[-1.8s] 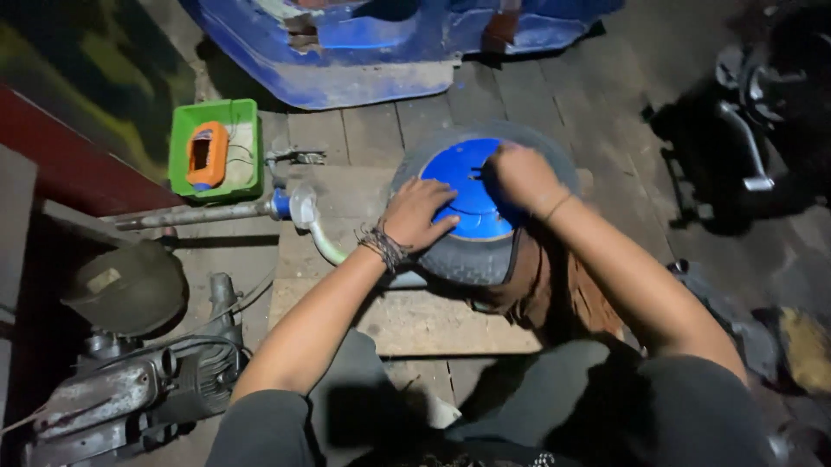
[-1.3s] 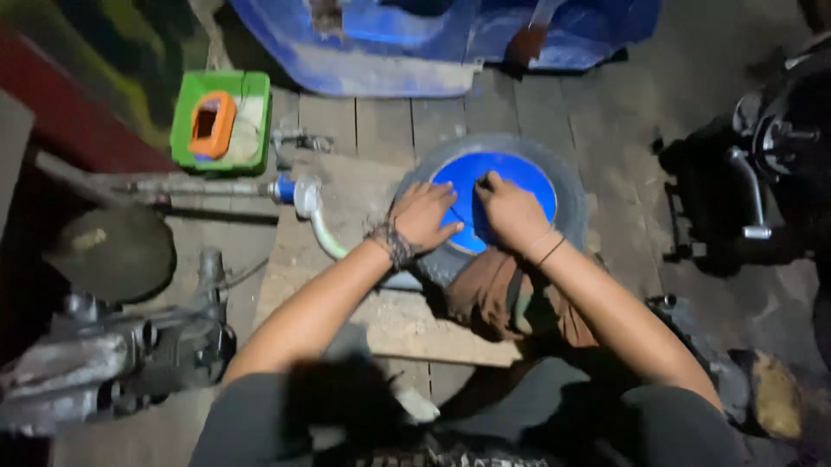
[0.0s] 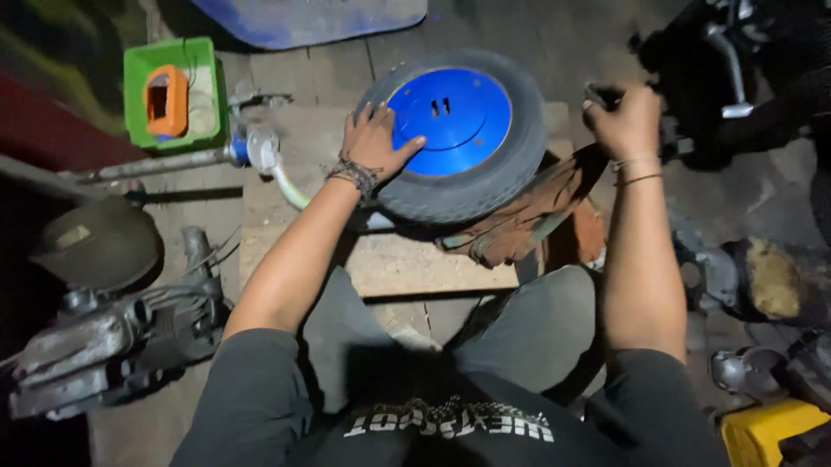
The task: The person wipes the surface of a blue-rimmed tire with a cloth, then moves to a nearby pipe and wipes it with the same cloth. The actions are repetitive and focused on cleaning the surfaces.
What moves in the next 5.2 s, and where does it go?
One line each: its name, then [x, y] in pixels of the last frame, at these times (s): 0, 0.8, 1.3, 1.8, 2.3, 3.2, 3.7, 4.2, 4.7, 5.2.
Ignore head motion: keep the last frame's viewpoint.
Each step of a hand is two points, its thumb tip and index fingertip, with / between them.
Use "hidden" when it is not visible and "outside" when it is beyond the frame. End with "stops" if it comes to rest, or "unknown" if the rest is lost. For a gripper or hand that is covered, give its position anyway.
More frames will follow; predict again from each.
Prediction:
left hand: [425, 139]/[393, 110] [447, 143]/[433, 111] [460, 133]/[436, 104] [478, 126]/[446, 100] [479, 126]/[452, 102] [469, 132]/[445, 107] [464, 128]/[435, 107] [460, 119]/[432, 101] [465, 109]/[440, 95] [469, 116]/[448, 100]
right hand: [586, 103]/[591, 85] [640, 68]/[641, 68] [606, 71]/[614, 67] [610, 72]/[615, 70] [605, 67]/[612, 64] [566, 88]/[575, 74] [563, 89]/[572, 77] [568, 84]/[575, 75] [562, 84]/[570, 73] [577, 79]/[579, 75]

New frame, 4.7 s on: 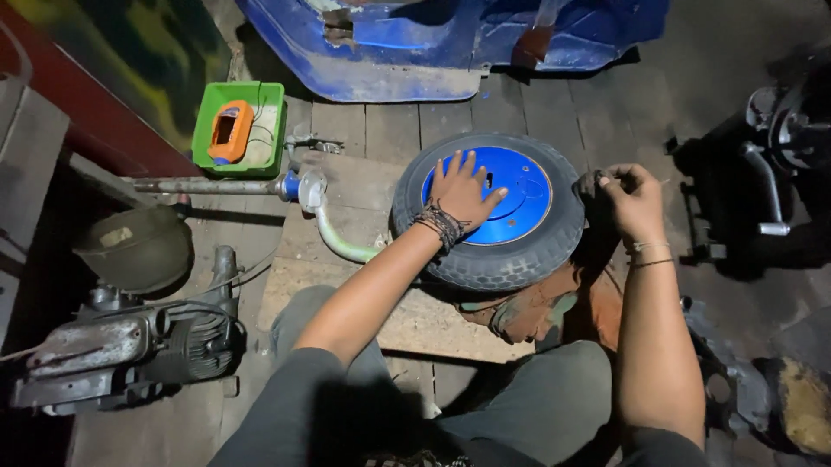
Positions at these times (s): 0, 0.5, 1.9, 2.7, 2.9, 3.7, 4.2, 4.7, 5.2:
left hand: [507, 187]/[483, 170] [510, 194]/[490, 175] [505, 202]/[469, 185] [518, 183]/[487, 174] [512, 198]/[487, 177] [499, 198]/[472, 172] [520, 192]/[488, 174] [512, 197]/[490, 185] [505, 196]/[474, 191]
right hand: [601, 178]/[609, 169] [615, 175]/[617, 171] [618, 180]/[624, 172] [620, 176]/[626, 168] [621, 176]/[626, 168] [619, 177]/[623, 171] [616, 177]/[622, 169] [621, 178]/[627, 171] [619, 183]/[624, 175]

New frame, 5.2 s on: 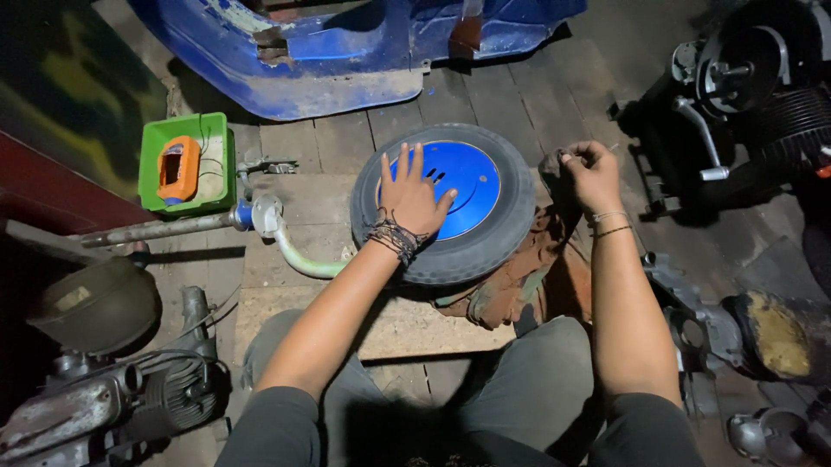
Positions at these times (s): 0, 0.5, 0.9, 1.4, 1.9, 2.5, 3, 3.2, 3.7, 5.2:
left hand: [457, 189]/[428, 189] [458, 183]/[430, 176] [466, 183]/[443, 173] [469, 192]/[441, 190] [455, 196]/[424, 195] [449, 181]/[425, 169] [459, 189]/[439, 171] [458, 194]/[439, 173] [452, 192]/[430, 176] [450, 185]/[429, 178]
right hand: [564, 157]/[568, 149] [553, 154]/[557, 145] [552, 151]/[555, 141] [558, 150]/[561, 140] [563, 151]/[568, 141] [558, 152]/[562, 142] [550, 150]/[554, 141] [548, 148]/[551, 139] [561, 152]/[566, 143] [566, 151]/[572, 142]

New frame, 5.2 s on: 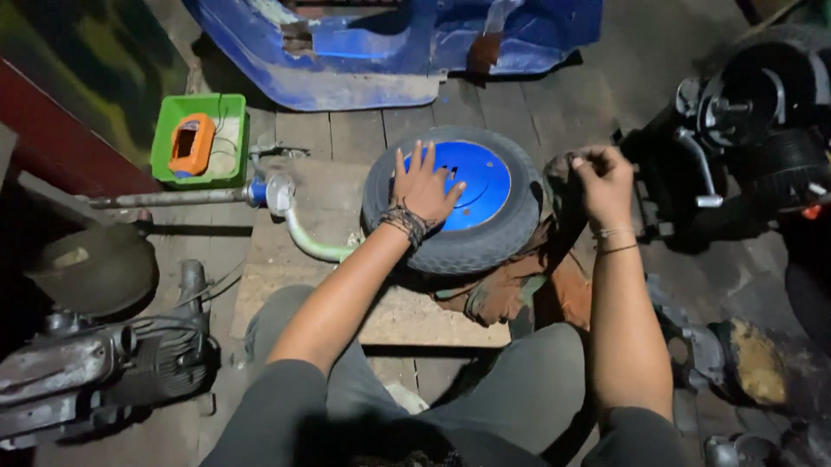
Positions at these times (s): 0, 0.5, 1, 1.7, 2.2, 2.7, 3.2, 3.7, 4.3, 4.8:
brown and green cloth rag: [527, 262] [511, 277] [508, 279] [506, 281] [513, 268] [543, 238] [499, 271] [506, 258] [583, 244] [586, 256]
right hand: [576, 160]/[583, 153] [509, 192]/[513, 180] [507, 198]/[507, 184] [496, 219]/[501, 207] [534, 177]/[536, 175] [621, 143]/[626, 127] [499, 215]/[494, 199] [524, 180]/[530, 173] [727, 173]/[735, 158] [712, 159]/[750, 151]

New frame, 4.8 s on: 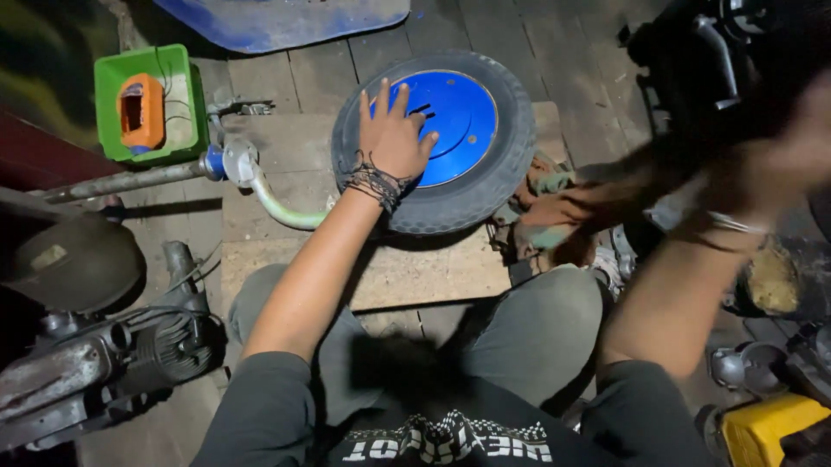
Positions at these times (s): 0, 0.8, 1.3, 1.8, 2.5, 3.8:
brown and green cloth rag: [591, 201] [539, 217] [535, 219] [544, 210] [531, 198] [506, 214]
left hand: [438, 133]/[424, 120] [467, 122]/[424, 126] [455, 147]/[423, 112] [452, 145]/[439, 97] [431, 143]/[430, 123] [436, 173]/[427, 135]
right hand: [753, 63]/[807, 47] [493, 120]/[504, 72] [500, 133]/[508, 79] [523, 100]/[564, 45] [512, 117]/[541, 64] [428, 138]/[436, 108]

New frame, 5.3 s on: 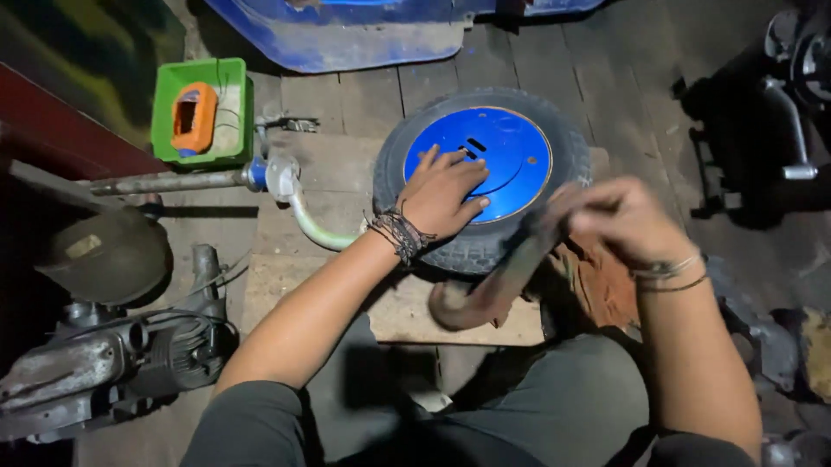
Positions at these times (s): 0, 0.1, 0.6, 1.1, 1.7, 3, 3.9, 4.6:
brown and green cloth rag: [513, 270] [538, 263] [634, 241] [664, 255] [571, 254] [574, 257] [552, 286] [587, 260]
left hand: [486, 201]/[489, 173] [488, 204]/[492, 174] [491, 199]/[499, 173] [446, 194]/[450, 180] [476, 193]/[476, 161] [456, 159]/[456, 151] [457, 165]/[457, 145] [456, 171]/[456, 151]
right hand: [564, 223]/[544, 221] [597, 186]/[587, 186] [830, 151]/outside outside [557, 174]/[531, 119] [561, 197]/[534, 116] [499, 218]/[465, 170] [569, 185]/[554, 115]

